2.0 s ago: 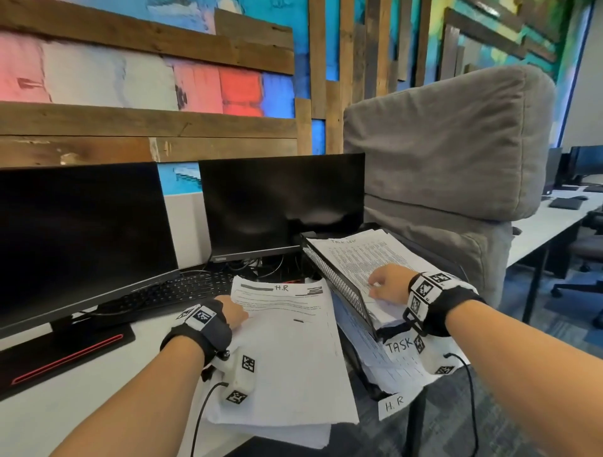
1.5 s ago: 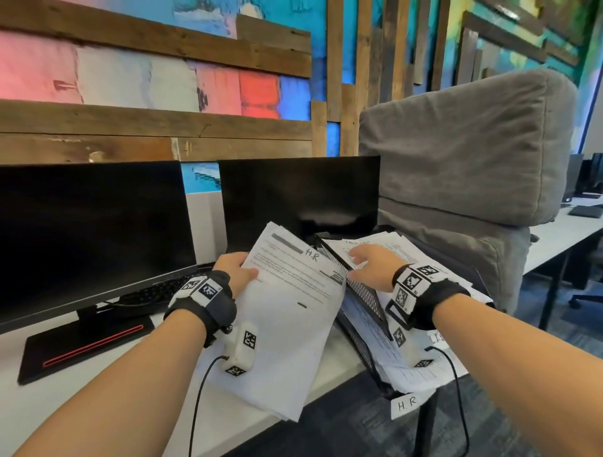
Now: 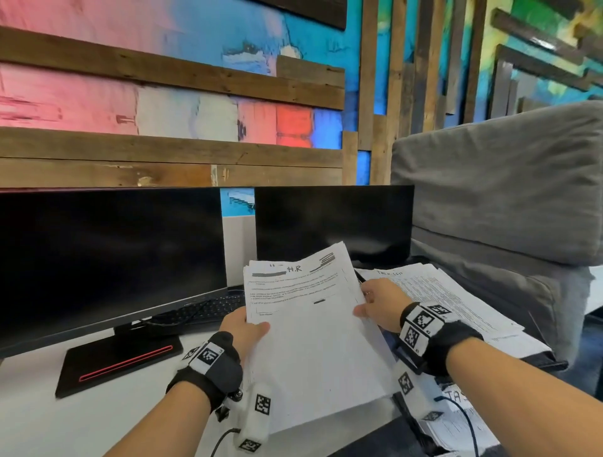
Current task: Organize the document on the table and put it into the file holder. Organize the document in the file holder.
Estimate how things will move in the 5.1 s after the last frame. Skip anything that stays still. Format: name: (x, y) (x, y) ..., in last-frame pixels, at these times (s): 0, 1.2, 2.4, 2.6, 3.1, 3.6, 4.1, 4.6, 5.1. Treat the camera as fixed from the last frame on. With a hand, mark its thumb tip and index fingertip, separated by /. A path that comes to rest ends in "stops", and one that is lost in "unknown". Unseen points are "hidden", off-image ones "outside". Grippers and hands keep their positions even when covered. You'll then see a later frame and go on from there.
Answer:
stack of papers marked H.R: (313, 335) (367, 379) (456, 419) (458, 411) stops
thick stack of papers marked Task List: (448, 302) (448, 302) (448, 302) (448, 302) (448, 302) (431, 294) (426, 289) (424, 286) (422, 283)
left hand: (266, 328)/(272, 311) (314, 346)/(313, 339) (378, 327)/(372, 320) (374, 300)/(365, 289) (391, 296)/(374, 285) (379, 291)/(370, 275) stops
right hand: (353, 308)/(353, 302) (388, 309)/(384, 313) (466, 341)/(455, 328) (481, 361)/(459, 328) (474, 367)/(444, 323) (443, 351)/(417, 319) (441, 335)/(412, 315) (434, 339)/(422, 319) (434, 340)/(419, 318)

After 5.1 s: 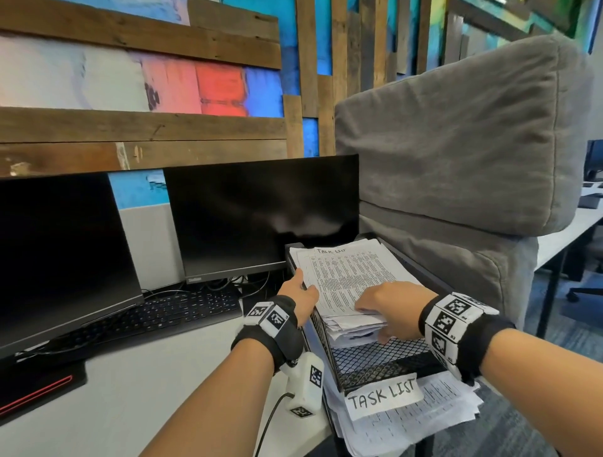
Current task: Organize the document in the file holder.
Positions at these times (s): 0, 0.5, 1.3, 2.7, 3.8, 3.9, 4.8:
thick stack of papers marked Task List: (351, 281) (351, 283) (346, 278) (359, 273) (361, 276) (359, 273) (367, 256)
left hand: (313, 283)/(305, 264) (316, 283)/(309, 266) (310, 280)/(301, 268) (334, 283)/(325, 281) (337, 292)/(323, 284) (335, 293)/(316, 277) (334, 267)/(323, 257)
right hand: (375, 338)/(359, 312) (374, 339)/(362, 310) (379, 293)/(376, 295) (397, 335)/(363, 247) (393, 299)/(370, 236) (394, 288)/(369, 230) (412, 301)/(396, 219)

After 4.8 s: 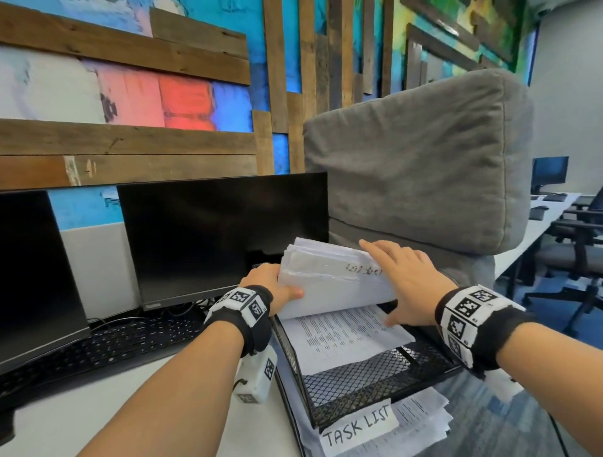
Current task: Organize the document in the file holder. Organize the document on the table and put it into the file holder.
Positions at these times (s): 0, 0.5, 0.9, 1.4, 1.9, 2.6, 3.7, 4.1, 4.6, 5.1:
thick stack of papers marked Task List: (335, 279) (345, 280) (346, 279) (334, 286) (330, 269) (336, 265) (319, 247) (334, 265) (338, 271) (273, 233)
left hand: (303, 289)/(292, 279) (304, 291)/(292, 278) (305, 292)/(295, 278) (306, 303)/(303, 287) (312, 318)/(301, 282) (300, 274)/(290, 262) (230, 218)/(271, 229) (278, 267)/(275, 276) (280, 264)/(274, 268) (216, 236)/(186, 201)
right hand: (381, 324)/(364, 240) (389, 354)/(374, 320) (383, 343)/(376, 331) (376, 284)/(371, 288) (370, 260)/(367, 265) (359, 273)/(389, 238) (355, 254)/(363, 225) (378, 283)/(365, 253) (404, 233)/(379, 258) (314, 261)/(323, 264)

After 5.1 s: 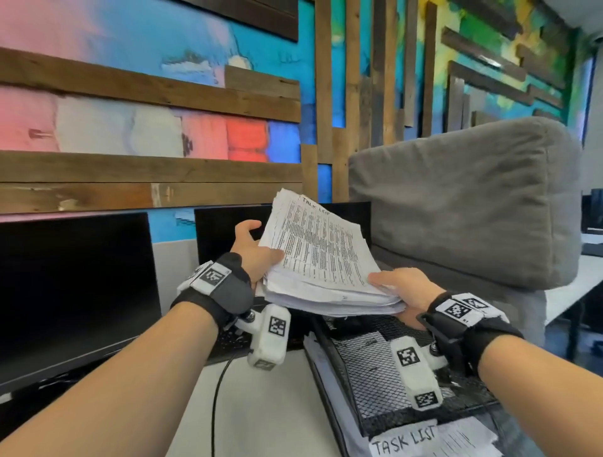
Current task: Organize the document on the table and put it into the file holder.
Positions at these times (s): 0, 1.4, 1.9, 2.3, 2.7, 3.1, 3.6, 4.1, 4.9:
thick stack of papers marked Task List: (325, 256) (190, 365) (185, 356) (182, 356) (185, 357) (184, 356) (187, 353) (185, 359) (186, 364)
left hand: (278, 255)/(254, 225) (161, 360)/(127, 326) (151, 343)/(117, 314) (152, 318)/(100, 264) (155, 300)/(138, 262) (154, 310)/(146, 275) (151, 308)/(139, 271) (158, 319)/(129, 295) (158, 335)/(133, 304)
right hand: (361, 283)/(368, 286) (221, 332)/(240, 307) (218, 322)/(232, 296) (222, 310)/(247, 265) (220, 304)/(228, 261) (218, 305)/(220, 265) (215, 303)/(240, 268) (217, 312)/(232, 287) (224, 328)/(229, 304)

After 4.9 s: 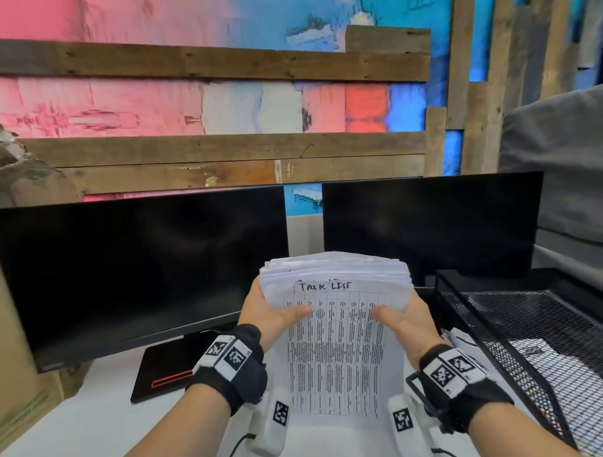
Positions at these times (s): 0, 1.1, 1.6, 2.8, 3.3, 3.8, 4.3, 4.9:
thick stack of papers marked Task List: (335, 341) (327, 335) (329, 337) (326, 339) (324, 333) (328, 337) (326, 335) (327, 324)
left hand: (309, 308)/(282, 274) (301, 309)/(278, 282) (313, 280)/(312, 261) (296, 292)/(275, 277) (297, 289)/(269, 266) (292, 320)/(282, 305) (298, 344)/(283, 323) (290, 350)/(280, 327)
right hand: (371, 310)/(375, 285) (358, 316)/(361, 292) (358, 313)/(361, 293) (358, 313)/(359, 293) (361, 305)/(366, 276) (355, 332)/(359, 308) (351, 350)/(360, 323) (355, 349)/(363, 320)

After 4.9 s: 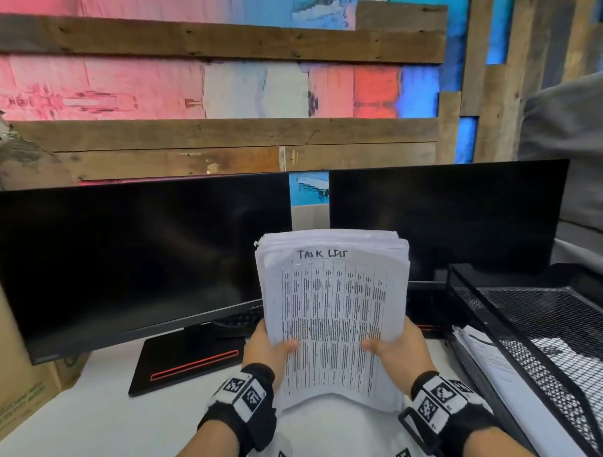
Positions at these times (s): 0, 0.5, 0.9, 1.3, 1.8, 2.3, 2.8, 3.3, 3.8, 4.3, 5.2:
thick stack of papers marked Task List: (333, 318) (333, 326) (332, 331) (336, 331) (335, 331) (333, 332) (331, 331) (330, 333) (331, 333) (329, 333) (327, 341)
left hand: (294, 345)/(283, 321) (296, 288)/(257, 240) (314, 273)/(300, 242) (321, 276)/(310, 236) (298, 245)/(301, 252) (309, 255)/(311, 258) (313, 277)/(316, 260) (304, 279)/(306, 278) (310, 278)/(311, 264) (299, 296)/(296, 282) (302, 303)/(305, 295)
right hand: (363, 345)/(371, 315) (362, 284)/(388, 248) (360, 290)/(386, 253) (362, 292)/(388, 253) (360, 293)/(385, 254) (361, 294)/(383, 255) (359, 293)/(382, 257) (354, 303)/(376, 265) (354, 303)/(375, 265) (351, 311)/(367, 268) (361, 331)/(352, 303)

